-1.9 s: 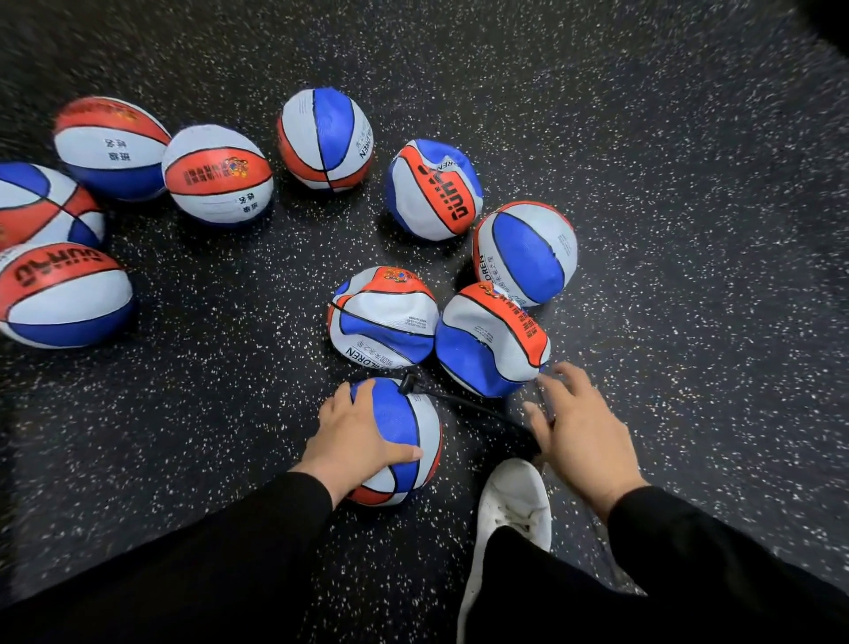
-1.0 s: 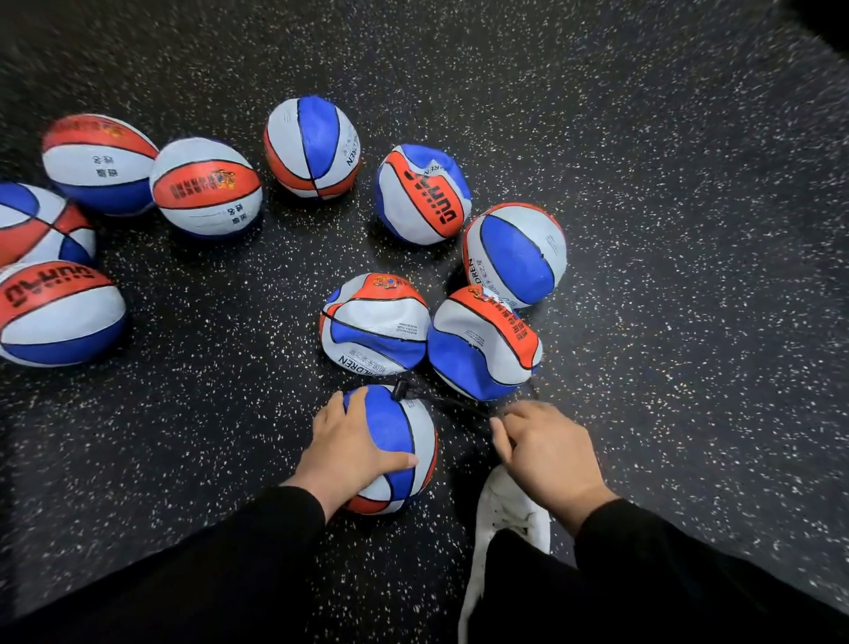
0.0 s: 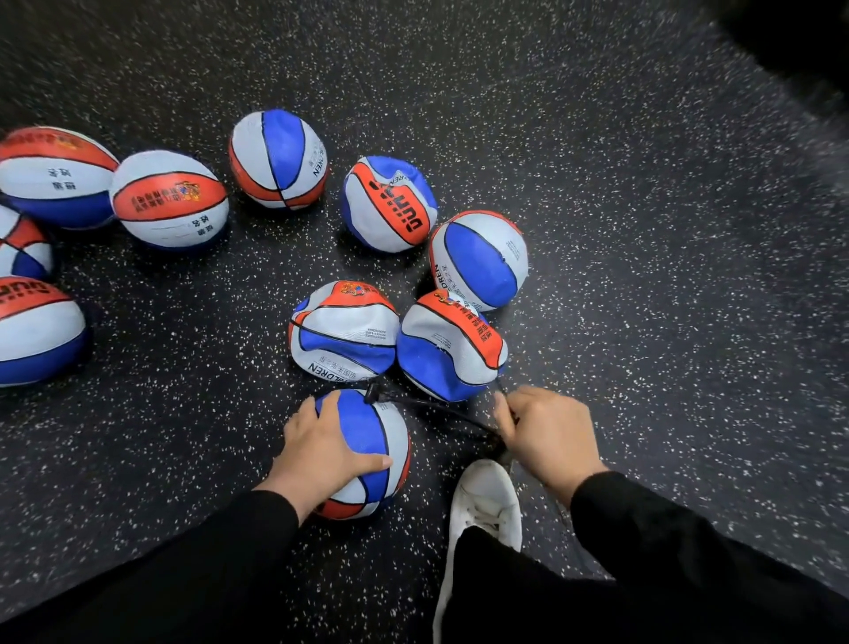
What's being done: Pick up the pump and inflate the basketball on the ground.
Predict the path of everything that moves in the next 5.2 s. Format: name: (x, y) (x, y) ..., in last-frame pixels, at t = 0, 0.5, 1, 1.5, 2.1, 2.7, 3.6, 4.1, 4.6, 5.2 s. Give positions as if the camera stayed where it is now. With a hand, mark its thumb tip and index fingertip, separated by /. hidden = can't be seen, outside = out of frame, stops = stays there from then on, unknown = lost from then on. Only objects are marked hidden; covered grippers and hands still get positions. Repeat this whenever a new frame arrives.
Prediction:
black air pump with hose: (508, 449) (494, 441) (514, 440) (496, 447) (473, 436) (500, 449) (521, 429) (482, 441) (502, 455) (508, 447)
right hand: (497, 395)/(522, 428) (490, 419)/(511, 451) (515, 355)/(543, 397) (497, 405)/(520, 440) (479, 412)/(494, 441) (506, 400)/(522, 438) (505, 310)/(535, 363) (480, 418)/(496, 418) (491, 413)/(527, 448) (488, 370)/(556, 402)

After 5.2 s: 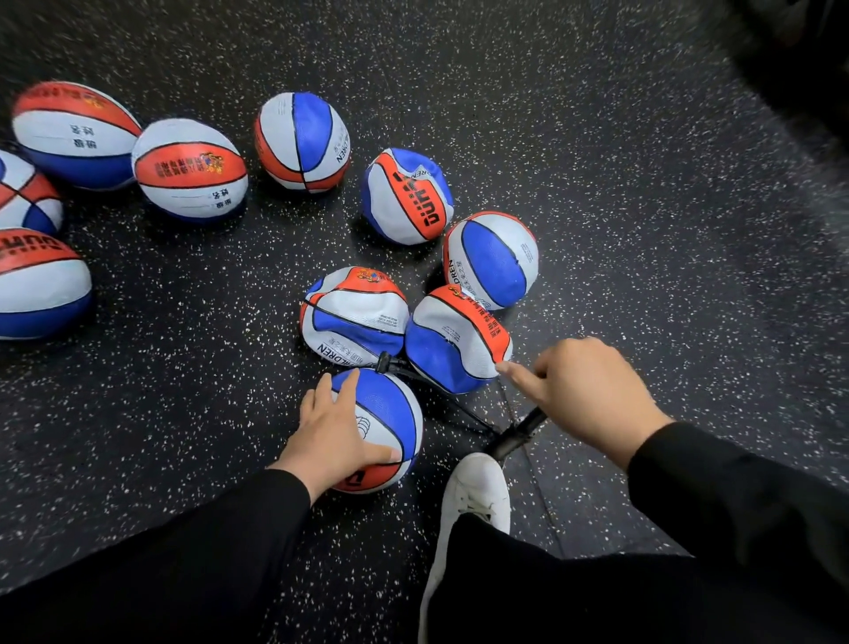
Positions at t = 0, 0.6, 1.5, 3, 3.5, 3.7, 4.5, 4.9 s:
red, white and blue basketball: (370, 430) (369, 426) (367, 454) (378, 440) (377, 441) (378, 438) (362, 453) (363, 453)
black air pump with hose: (516, 436) (495, 437) (502, 446) (495, 438) (523, 429) (499, 438) (467, 441) (450, 442)
left hand: (403, 452)/(350, 363) (401, 449)/(351, 360) (396, 461)/(345, 385) (405, 426)/(351, 376) (405, 431)/(350, 379) (404, 427)/(349, 377) (383, 465)/(362, 384) (387, 439)/(373, 392)
right hand: (503, 361)/(565, 397) (498, 392)/(506, 414) (495, 421)/(517, 434) (500, 405)/(516, 440) (539, 345)/(566, 388) (505, 410)/(513, 437) (382, 377)/(409, 388) (377, 386)/(413, 420)

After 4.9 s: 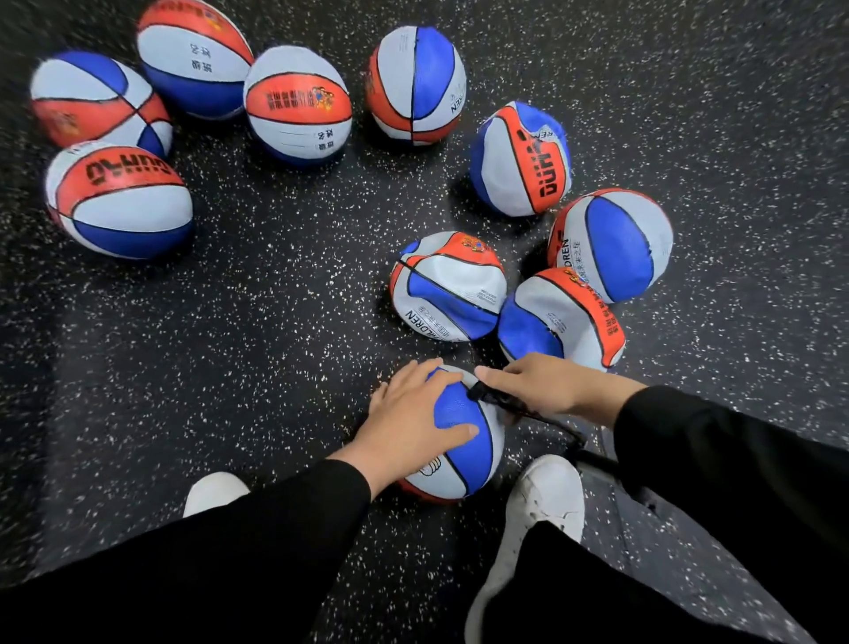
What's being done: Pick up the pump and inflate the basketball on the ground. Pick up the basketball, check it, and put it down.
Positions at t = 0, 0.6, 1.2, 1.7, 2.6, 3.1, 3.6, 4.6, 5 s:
red, white and blue basketball: (446, 436) (446, 432) (433, 428) (417, 424) (402, 400) outside hidden hidden hidden
black air pump with hose: (584, 457) (584, 457) (603, 458) (239, 501) stops
left hand: (476, 427)/(462, 372) (483, 407)/(480, 371) (462, 421)/(433, 354) (412, 395)/(378, 366) (326, 386)/(384, 393) unknown
right hand: (474, 368)/(504, 410) (475, 390)/(498, 399) (503, 344)/(518, 324) (442, 391)/(436, 383) (426, 352)/(433, 355) outside unknown

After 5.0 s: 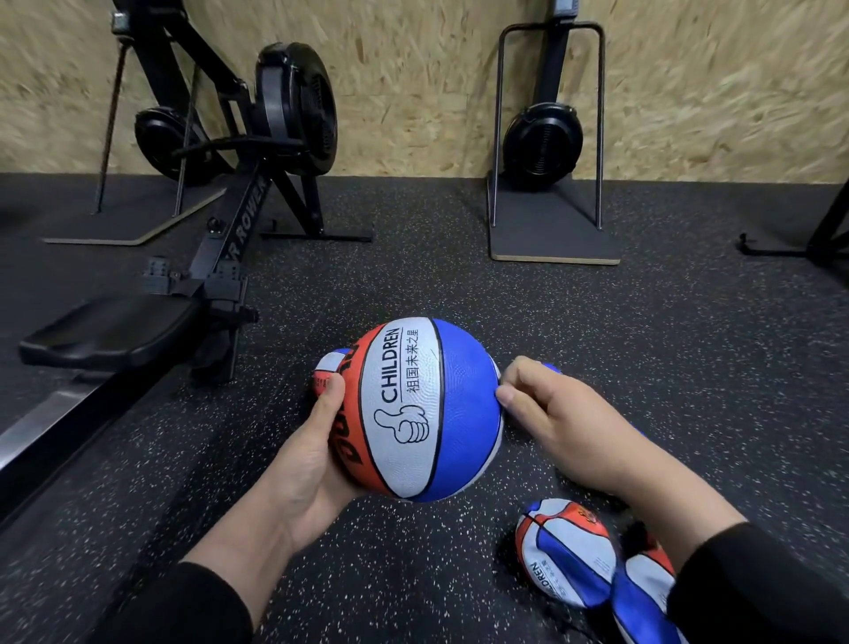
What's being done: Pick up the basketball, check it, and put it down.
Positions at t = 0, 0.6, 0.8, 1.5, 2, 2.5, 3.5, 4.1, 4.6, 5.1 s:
red, white and blue basketball: (415, 409) (414, 415) (410, 424) (399, 430) (403, 484) (376, 508) (323, 514) (335, 512) (337, 511) (323, 507)
small metal inflation needle: hidden hidden hidden (480, 404) (438, 446) (411, 473) (343, 488) (354, 484) (355, 483) hidden
left hand: (338, 373)/(388, 380) (342, 379)/(383, 383) (341, 385)/(386, 396) (326, 391)/(375, 404) (361, 445)/(374, 464) (345, 459)/(347, 479) (309, 509)/(286, 484) (322, 497)/(304, 471) (319, 483)/(309, 464) (447, 455)/(455, 445)
right hand: (499, 391)/(513, 411) (491, 386)/(506, 413) (488, 383)/(509, 415) (501, 368)/(512, 407) (454, 439)/(444, 429) (419, 465)/(408, 480) (351, 481)/(345, 499) (358, 477)/(360, 504) (362, 475)/(364, 500) (436, 465)/(439, 488)

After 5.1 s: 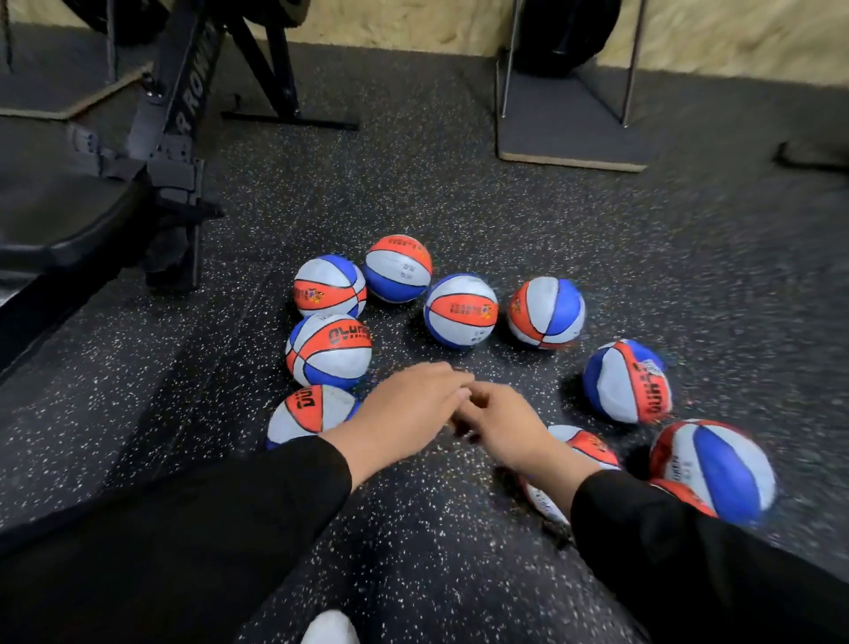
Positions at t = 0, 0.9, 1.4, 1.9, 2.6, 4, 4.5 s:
deflated red, white and blue basketball: (573, 462) (573, 462) (574, 476) (554, 426) (626, 337) (553, 377) (534, 382)
small metal inflation needle: hidden hidden hidden hidden outside (663, 306) (626, 323)
left hand: (463, 386)/(471, 373) (624, 453)/(595, 414) (567, 486)/(553, 446) (545, 423)/(523, 412) (609, 354)/(561, 352) (572, 369)/(470, 251) (555, 376)/(459, 260)
right hand: (449, 397)/(451, 423) (752, 407)/(749, 420) (675, 421)/(679, 436) (668, 390)/(666, 400) outside (696, 318)/(683, 293) (657, 337)/(626, 311)

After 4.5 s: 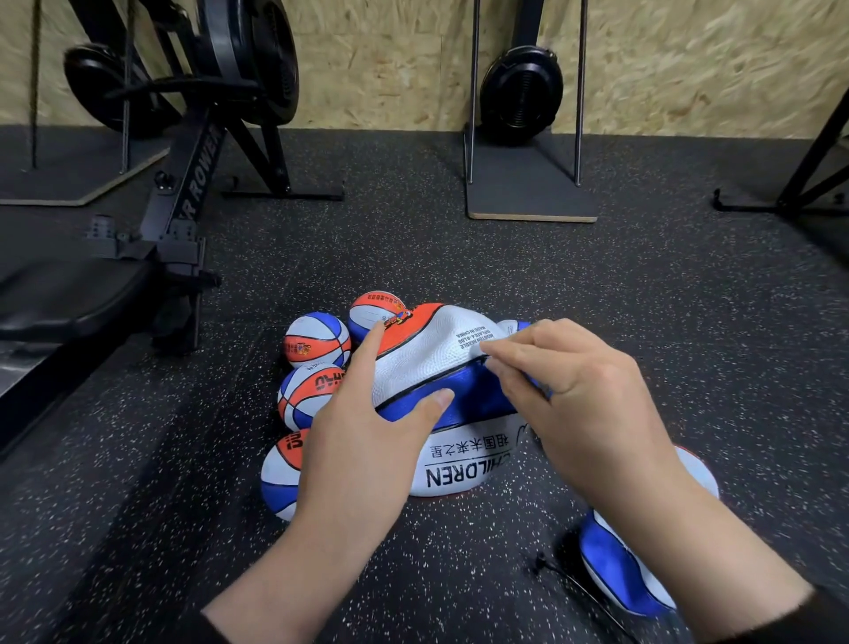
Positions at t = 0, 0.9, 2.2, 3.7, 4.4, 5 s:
deflated red, white and blue basketball: (448, 400) (458, 415) (454, 410) (454, 400) (501, 449) (482, 545)
small metal inflation needle: (483, 352) (487, 356) (496, 351) (497, 356) (525, 386) (509, 502)
left hand: (447, 391)/(383, 317) (450, 389)/(390, 327) (447, 384)/(406, 321) (450, 385)/(427, 340) (490, 427)/(477, 378) (481, 519)/(465, 490)
right hand: (501, 360)/(483, 344) (504, 360)/(483, 341) (504, 358)/(491, 346) (500, 366)/(499, 366) (533, 418)/(537, 375) (575, 515)/(577, 508)

